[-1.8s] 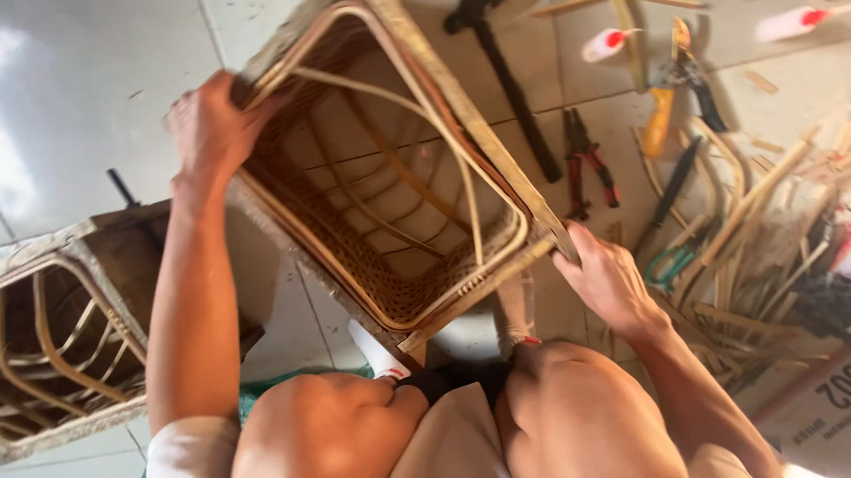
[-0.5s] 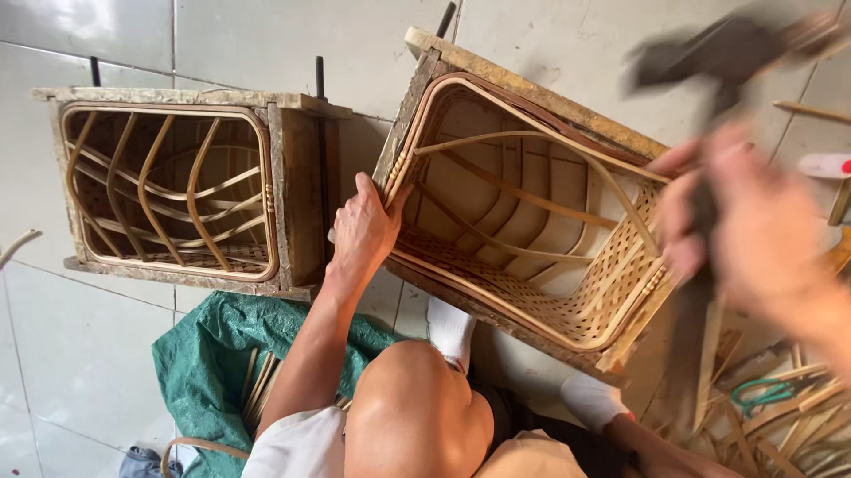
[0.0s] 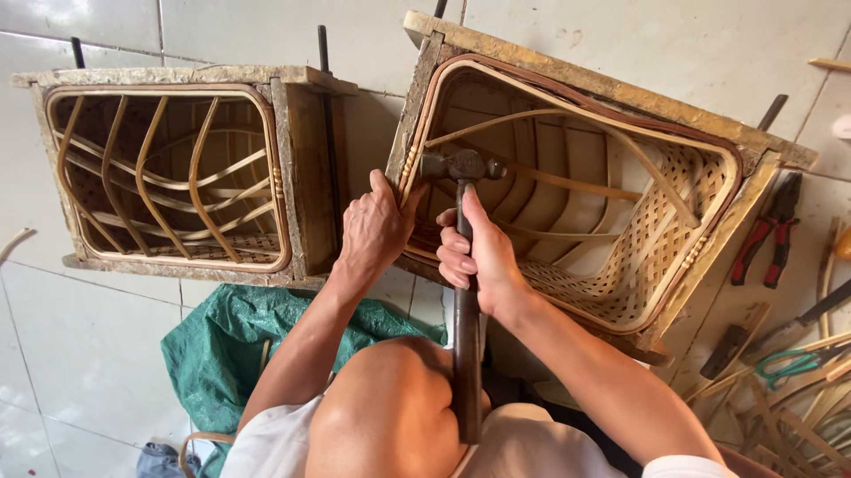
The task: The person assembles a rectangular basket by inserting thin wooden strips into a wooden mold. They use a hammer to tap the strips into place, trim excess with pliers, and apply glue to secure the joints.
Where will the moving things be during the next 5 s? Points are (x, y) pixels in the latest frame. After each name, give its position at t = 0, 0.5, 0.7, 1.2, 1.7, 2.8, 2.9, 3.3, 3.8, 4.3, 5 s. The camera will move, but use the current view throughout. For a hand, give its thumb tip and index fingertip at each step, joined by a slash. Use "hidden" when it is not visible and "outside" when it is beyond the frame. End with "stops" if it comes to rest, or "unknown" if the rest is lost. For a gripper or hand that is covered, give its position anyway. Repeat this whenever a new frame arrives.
wooden mold with woven basket: (572, 197) (553, 185) (555, 178) (541, 192) (554, 185) (499, 169) (504, 170) (530, 177) (535, 171) (547, 167) (537, 163)
hammer: (465, 252) (492, 193) (438, 145) (478, 76) (422, 151) (820, 304) (797, 297) (773, 282) (774, 293) (794, 182) (710, 195)
left hand: (419, 187)/(384, 194) (424, 167)/(383, 147) (421, 154)/(390, 157) (421, 157)/(388, 159) (423, 160)/(390, 156) (405, 178)/(364, 182) (412, 178)/(370, 168) (561, 327)/(583, 267) (561, 309)/(576, 272) (646, 122)/(640, 49) (596, 96)/(574, 31)
right hand: (487, 190)/(455, 220) (471, 181)/(469, 192) (427, 157)/(436, 137) (469, 93)/(478, 99) (427, 171)/(428, 136) (798, 308)/(795, 300) (772, 308)/(773, 295) (760, 301)/(767, 280) (769, 307)/(771, 286) (787, 183)/(797, 159) (702, 201)/(729, 182)

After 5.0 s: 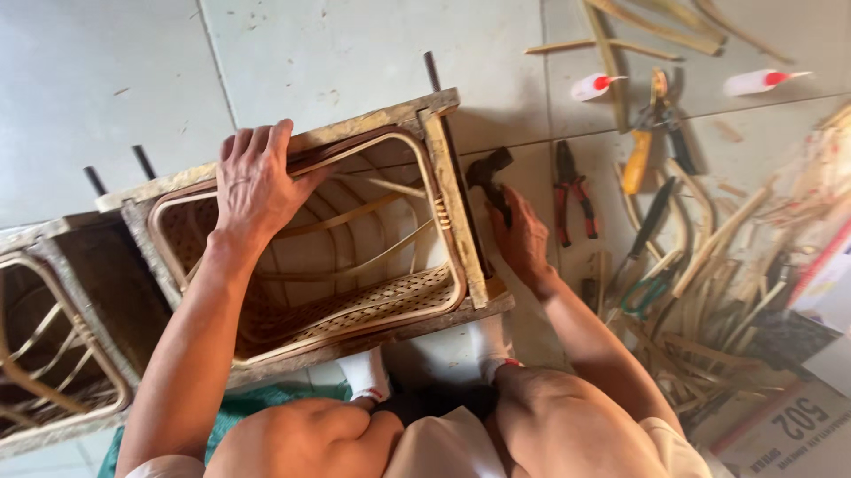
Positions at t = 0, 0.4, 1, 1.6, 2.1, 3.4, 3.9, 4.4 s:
wooden mold with woven basket: (312, 242) (330, 243) (309, 245) (319, 242) (318, 226) (359, 184) (347, 204) (349, 205)
long pale bamboo strip: hidden hidden hidden hidden hidden (612, 68) (342, 187) (341, 200)
left hand: (338, 171)/(293, 128) (317, 172)/(266, 149) (340, 167)/(288, 148) (341, 172)/(295, 158) (354, 177)/(303, 103) (257, 248)/(232, 256) (232, 254)/(187, 243) (232, 254)/(190, 243)
right hand: (495, 210)/(507, 188) (501, 212)/(513, 191) (495, 217)/(507, 191) outside outside (506, 29)/(504, 6) (235, 203)/(206, 182) (243, 238)/(220, 229)

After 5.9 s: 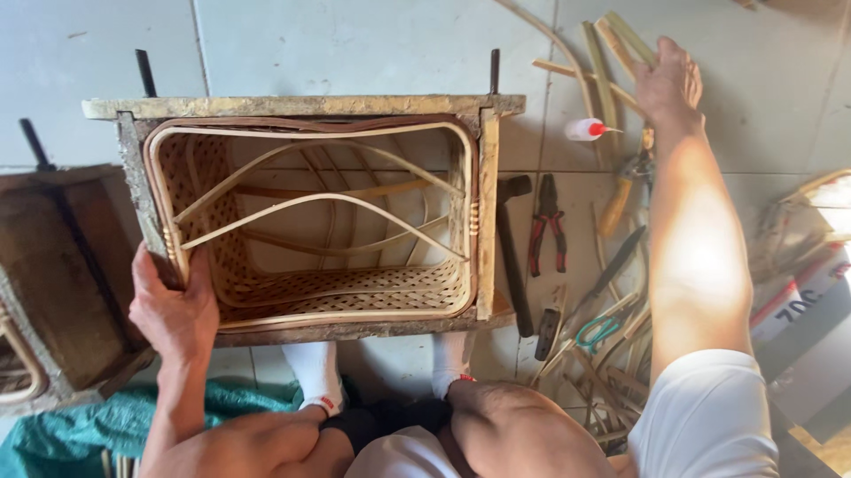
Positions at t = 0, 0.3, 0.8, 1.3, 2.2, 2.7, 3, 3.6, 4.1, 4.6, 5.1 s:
wooden mold with woven basket: (316, 219) (317, 215) (333, 211) (328, 216) (322, 219) (324, 212) (304, 219) (311, 213) (316, 213) (308, 219) (325, 196)
hammer: (511, 246) (511, 246) (511, 246) (511, 246) (511, 246) (511, 246) (511, 246) (557, 316) (507, 334) (558, 301) (528, 285)
tan bamboo strip: (622, 50) (628, 39) (654, 62) (678, 55) (603, 210) (576, 254) (540, 239) (521, 266) stops
left hand: (201, 250)/(157, 241) (231, 275)/(166, 256) (352, 339)/(352, 297) (366, 338)/(391, 298) (381, 326)/(428, 298) (382, 323)/(432, 299) (385, 320)/(432, 295) (388, 319)/(432, 293) (391, 322)/(432, 292) (410, 277)/(413, 237) (390, 75)/(364, 29)
right hand: (645, 60)/(659, 40) (637, 63)/(645, 39) (626, 72)/(628, 56) (642, 83)/(639, 75) (604, 153)/(607, 130) (563, 239)/(574, 219) (504, 267)/(517, 236) (570, 337)/(562, 330) (528, 356)/(524, 318) (563, 328)/(562, 298) (529, 306)/(543, 288)

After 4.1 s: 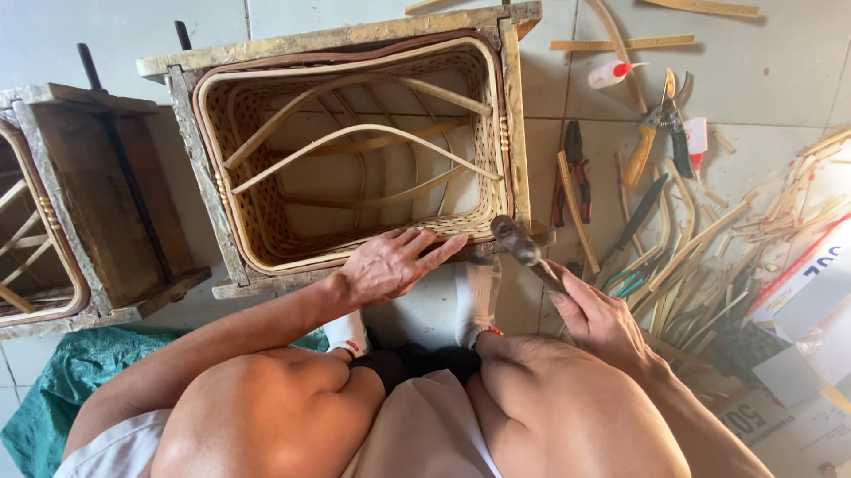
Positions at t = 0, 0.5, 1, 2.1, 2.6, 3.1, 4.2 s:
wooden mold with woven basket: (356, 149) (353, 145) (361, 146) (350, 164) (342, 164) (340, 136) (357, 161)
hammer: (539, 263) (590, 232) (557, 237) (531, 298) stops
short bamboo strip: (622, 44) (622, 44) (622, 44) (622, 44) (638, 42) (564, 55) (472, 158)
left hand: (421, 265)/(463, 230) (444, 211)/(452, 162) (429, 25)/outside (380, 90)/(325, 46) (380, 83)/(325, 44) (406, 279)/(401, 195) (414, 292)/(414, 237)
right hand: (556, 297)/(552, 261) (591, 272)/(590, 245) (553, 266)/(567, 250) (584, 222)/(589, 212) (567, 57)/(566, 46) outside (473, 87)/(483, 48)

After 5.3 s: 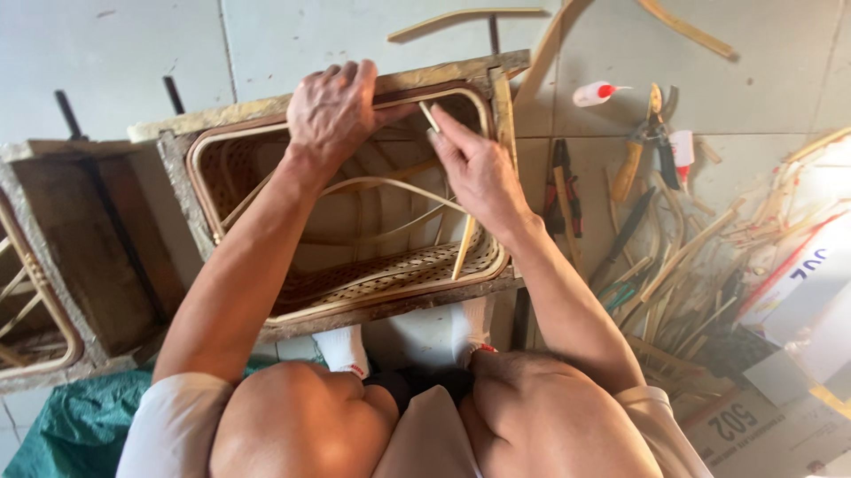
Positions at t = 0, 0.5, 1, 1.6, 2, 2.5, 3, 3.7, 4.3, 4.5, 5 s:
wooden mold with woven basket: (348, 199) (382, 203) (383, 188) (380, 201) (381, 200) (386, 194) (379, 195) (392, 207) (398, 220) (398, 220) (397, 207)
short bamboo strip: (465, 193) (514, 185) stops
short bamboo strip: (689, 29) (697, 8) (634, 72) (440, 219) (444, 213) (445, 200) (456, 202) (427, 298) stops
greenish bamboo strip: (465, 15) (465, 15) (465, 15) (465, 15) (465, 15) (465, 15) (465, 15) (501, 2) (452, 166) (401, 182) (414, 217)
left hand: (415, 109)/(360, 83) (399, 124)/(335, 106) (405, 111)/(343, 69) (405, 323)/(402, 285) (414, 330)/(409, 288) (408, 109)/(358, 83) (399, 107)/(353, 90) (362, 131)/(328, 106) (374, 245)/(334, 189) (398, 259)/(395, 227) (385, 340)/(376, 303)
right hand: (432, 134)/(429, 107) (664, 7)/outside outside (441, 122)/(448, 86) (446, 134)/(452, 94) (426, 130)/(426, 96) (419, 130)/(416, 108) (566, 28)/(570, 30) (461, 155)/(474, 153) (361, 173)/(373, 158) (394, 132)/(396, 96)

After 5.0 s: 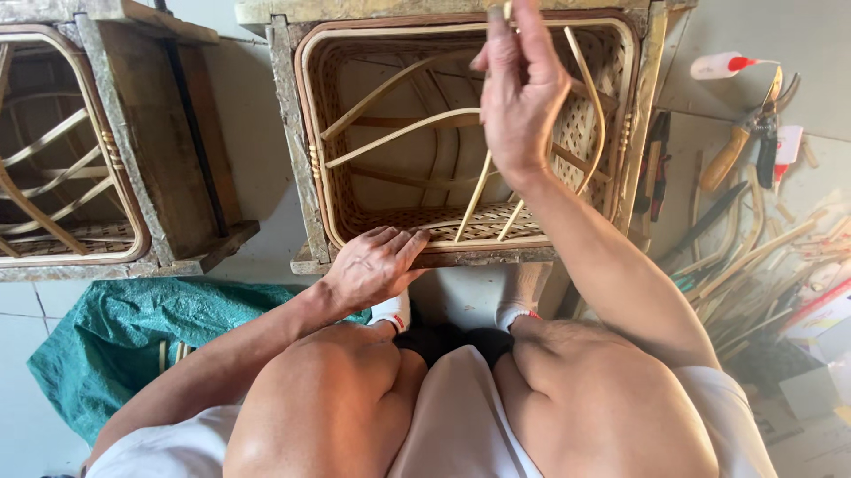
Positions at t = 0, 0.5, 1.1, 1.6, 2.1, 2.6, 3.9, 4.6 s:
wooden mold with woven basket: (468, 135) (481, 125) (482, 135) (495, 147) (459, 138) (473, 128) (503, 118) (504, 112)
greenish bamboo strip: (489, 146) (503, 134) (510, 145) (524, 131) stops
tan bamboo strip: (653, 170) (653, 170) (653, 170) (653, 170) (704, 194) (579, 154) (458, 139) (468, 149)
left hand: (423, 275)/(422, 234) (429, 118)/(426, 68) (471, 41)/(447, 5) (442, 99)/(432, 25) (403, 282)/(403, 232) (417, 273)/(410, 237) (410, 27)/outside (390, 32)/(436, 11)
right hand: (503, 33)/outside (502, 70)/(516, 23) (496, 67)/(498, 37) (775, 107)/(790, 81) (704, 165)/(708, 164) (631, 25)/outside (442, 45)/(441, 7) (440, 56)/(432, 28)

